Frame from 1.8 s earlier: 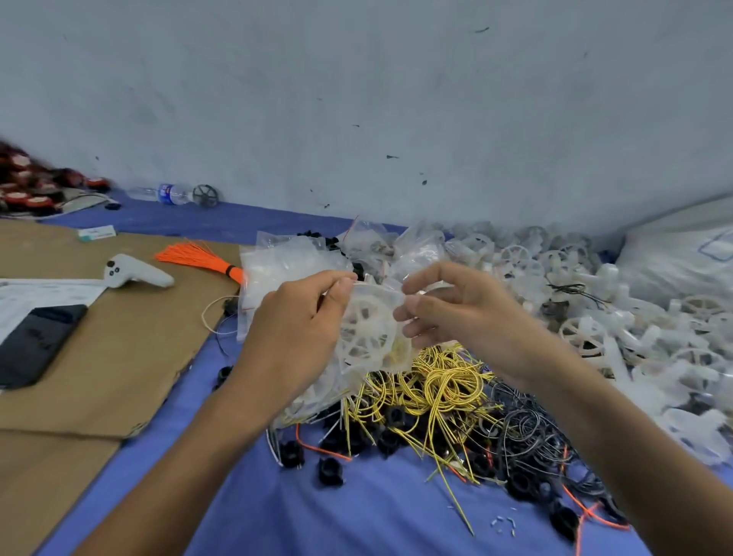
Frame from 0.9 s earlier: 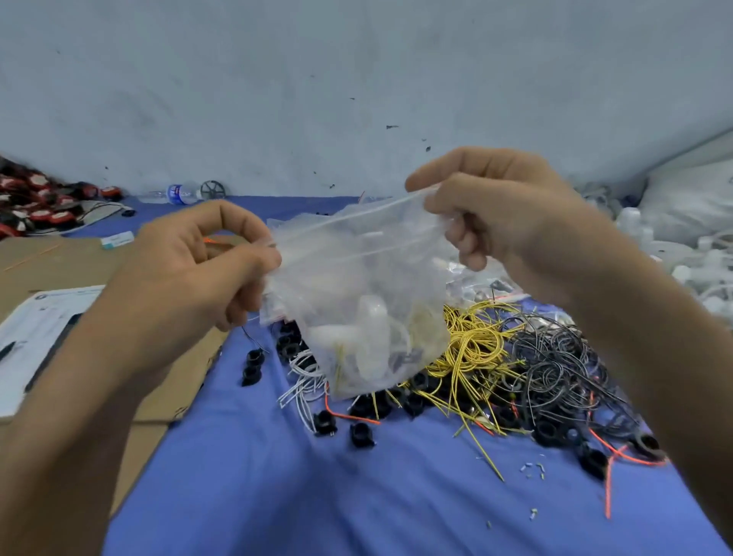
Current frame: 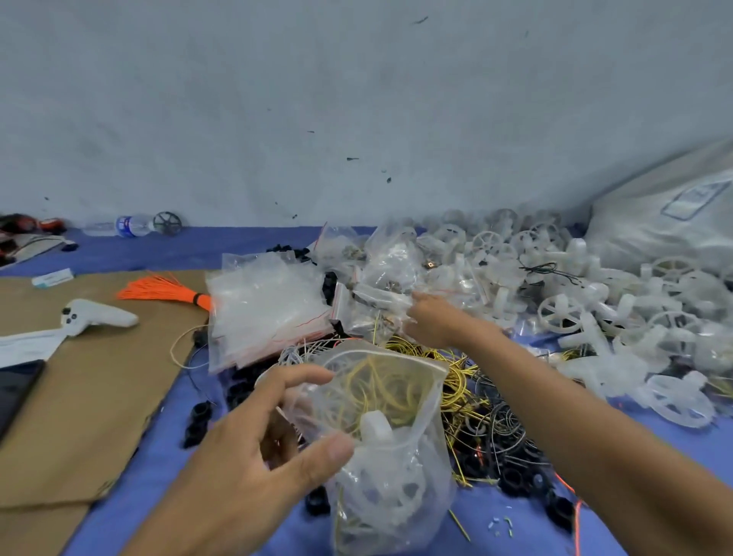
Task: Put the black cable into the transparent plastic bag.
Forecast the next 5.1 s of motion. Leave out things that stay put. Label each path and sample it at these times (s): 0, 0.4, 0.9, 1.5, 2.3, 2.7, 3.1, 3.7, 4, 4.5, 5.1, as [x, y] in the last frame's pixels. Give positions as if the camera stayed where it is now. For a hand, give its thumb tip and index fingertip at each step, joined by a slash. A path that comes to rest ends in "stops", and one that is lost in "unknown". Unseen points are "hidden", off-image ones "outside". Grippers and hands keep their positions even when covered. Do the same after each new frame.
clear zip bag with parts: [384, 447] [382, 452] [388, 484] [381, 489] [376, 500] [357, 502] [384, 473] [384, 475] [379, 485] stops
small packet of metal parts: [389, 304] [398, 263] [358, 340] [395, 338] [384, 487] [354, 520] [381, 516] [383, 508] [377, 511] stops
left hand: [343, 470]/[329, 366] [320, 421]/[337, 411] [334, 398]/[347, 413] [321, 427]/[337, 433] [342, 436]/[358, 446] [302, 449]/[322, 447] [292, 429]/[313, 399] [302, 398]/[306, 411] [308, 404]/[309, 404] [306, 402]/[310, 407] [336, 405]/[336, 405]
right hand: [409, 322]/[414, 326] [436, 216]/[438, 239] [408, 302]/[395, 276] [471, 256]/[454, 270] [393, 432]/[391, 464] [424, 460]/[438, 439] [446, 388]/[443, 383] [310, 415]/[317, 386] [314, 402]/[323, 402] [322, 402]/[335, 398] [335, 405]/[347, 401]

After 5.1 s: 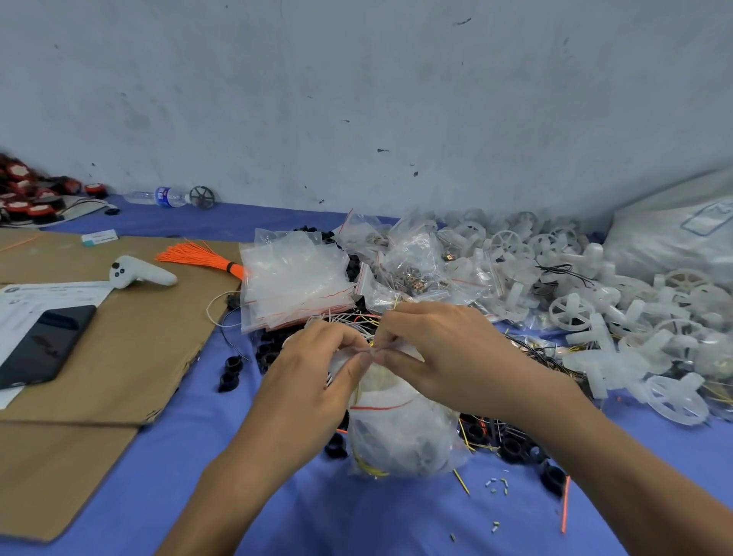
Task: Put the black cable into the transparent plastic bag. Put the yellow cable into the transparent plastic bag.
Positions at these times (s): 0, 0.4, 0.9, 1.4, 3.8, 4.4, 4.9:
left hand: [370, 353]/[370, 353] [377, 356]/[376, 354] [380, 358]/[379, 356] [389, 355]/[387, 356] unknown
right hand: [370, 351]/[379, 351] [383, 352]/[394, 351] [404, 347]/[409, 347] [418, 350]/[425, 349] unknown

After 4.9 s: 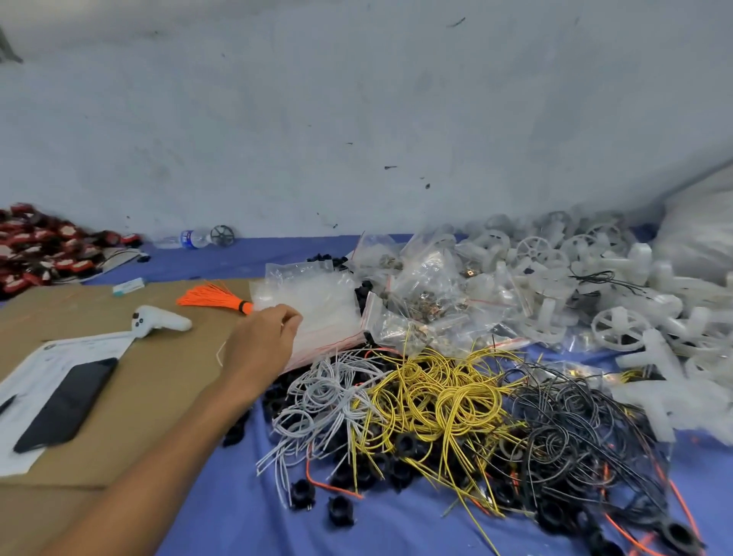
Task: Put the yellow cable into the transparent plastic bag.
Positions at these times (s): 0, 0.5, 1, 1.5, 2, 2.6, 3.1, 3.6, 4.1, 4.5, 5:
transparent zip bag: hidden hidden [383, 417] [407, 429] [391, 400] [418, 396] [412, 387] [431, 428] [414, 414] [416, 419] [423, 420]
coiled yellow cable: hidden hidden hidden hidden [478, 396] [594, 353] [451, 455] [430, 436] [404, 413] [410, 418] [416, 415]
coiled black cable: hidden hidden hidden hidden hidden hidden hidden hidden [544, 471] [562, 436] [638, 343]

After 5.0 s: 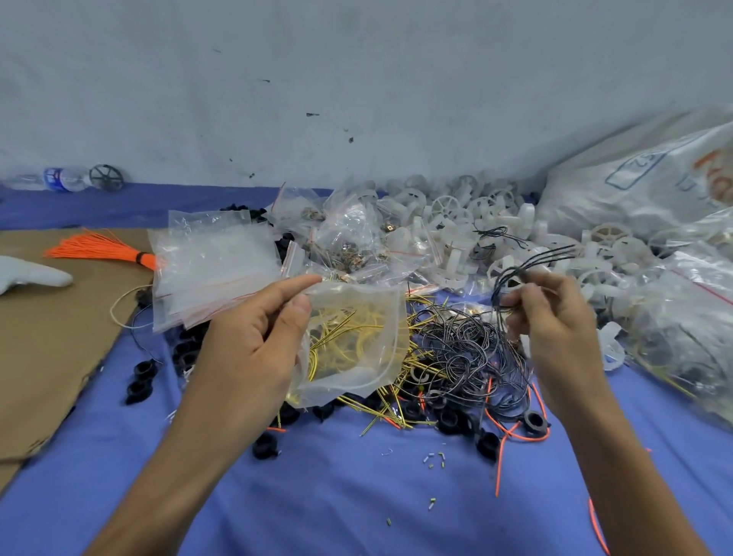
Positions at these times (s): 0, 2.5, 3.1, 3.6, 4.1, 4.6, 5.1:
transparent zip bag: [347, 342] [69, 352] [197, 250] [301, 348] [296, 363] [325, 382] [322, 381]
coiled yellow cable: [340, 338] [59, 474] [173, 341] [259, 348] [241, 358] stops
coiled black cable: [521, 275] [87, 403] [201, 300] hidden hidden hidden hidden
coiled grey-white cable: hidden [250, 323] [403, 286] [356, 395] hidden hidden hidden
small black plastic ring: hidden hidden hidden hidden hidden [421, 422] [395, 418]
left hand: [309, 297]/[326, 275] outside/[2, 192] [166, 129]/[199, 111] [364, 379]/[379, 357] [350, 411]/[371, 390] [311, 351]/[325, 342] [323, 358]/[337, 349]
right hand: [527, 286]/[522, 277] [253, 307]/[252, 303] [422, 277]/[402, 276] [365, 393]/[340, 381] unknown

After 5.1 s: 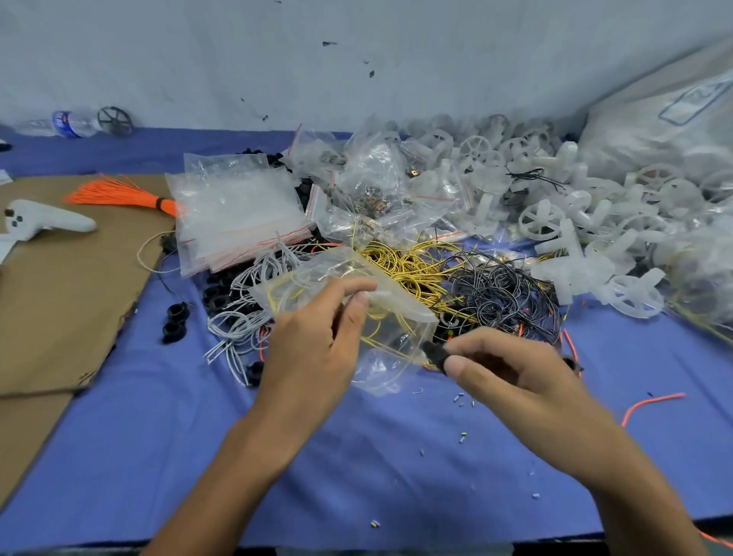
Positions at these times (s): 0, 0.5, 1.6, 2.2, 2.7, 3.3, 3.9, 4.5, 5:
transparent zip bag: [361, 319] [361, 316] [362, 310] [372, 298] [372, 297] [361, 297] [306, 277] [313, 309] [327, 303]
coiled yellow cable: [281, 296] [289, 292] hidden hidden hidden hidden [284, 399] [300, 386] [301, 388]
white plastic spoked wheel: [569, 275] hidden [405, 303] [395, 273] [369, 303] [347, 295] [316, 342] [319, 360] [320, 363]
white plastic spoked wheel: [596, 266] hidden [463, 275] [448, 244] [408, 304] [359, 299] [332, 293] [323, 317] [330, 315]
small packet of metal parts: hidden hidden hidden hidden hidden hidden hidden [395, 227] [439, 169]
left hand: [361, 295]/[375, 287] [361, 302]/[374, 290] [378, 252]/[388, 253] [372, 258]/[384, 228] [366, 236]/[381, 230] [356, 223]/[372, 215] [260, 151]/[267, 147] [276, 233]/[313, 227] [306, 221]/[348, 192]
right hand: [447, 364]/[441, 364] [512, 263]/[506, 251] [477, 287]/[442, 274] [444, 253]/[446, 251] [421, 289]/[408, 301] [387, 275]/[404, 236] [361, 166]/[345, 157] [424, 240]/[399, 229] [468, 140]/[453, 140]

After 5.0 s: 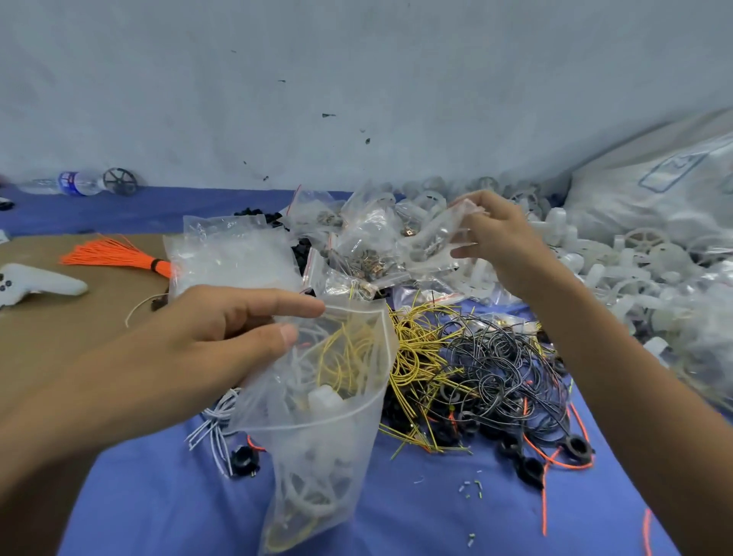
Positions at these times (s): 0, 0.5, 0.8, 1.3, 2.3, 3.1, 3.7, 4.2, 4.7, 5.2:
transparent zip bag: [321, 418] [328, 435] [321, 438] [310, 448] [408, 463] [405, 472] [394, 458] [380, 450] [356, 454] [348, 452]
coiled yellow cable: [289, 533] outside outside outside hidden outside [380, 553] hidden hidden hidden
white plastic spoked wheel: [312, 487] [316, 503] [311, 511] [297, 524] outside [411, 520] [404, 508] [363, 504] [347, 507] [343, 505]
white plastic spoked wheel: [324, 430] [326, 445] [319, 459] [310, 470] [424, 514] [419, 481] [405, 476] [368, 466] [357, 471] [355, 466]
small packet of metal parts: [435, 241] [422, 248] [336, 358] [327, 403] [396, 479] [389, 465] [378, 453] [360, 445] [340, 448] [332, 454]
left hand: [300, 327]/[345, 292] [313, 324]/[354, 302] [297, 333]/[340, 299] [269, 369]/[295, 384] [320, 393]/[326, 377] [333, 398]/[343, 391] [336, 388]/[333, 383] [333, 407]/[328, 386] [304, 385]/[308, 383] [301, 380]/[299, 379]
right hand: [462, 214]/[448, 215] [433, 201]/[410, 186] [364, 299]/[342, 266] [399, 335]/[353, 357] [472, 408]/[481, 378] [335, 412]/[325, 354] [331, 406]/[321, 363] [370, 410]/[424, 368] [314, 390]/[323, 384] [315, 379]/[324, 375]

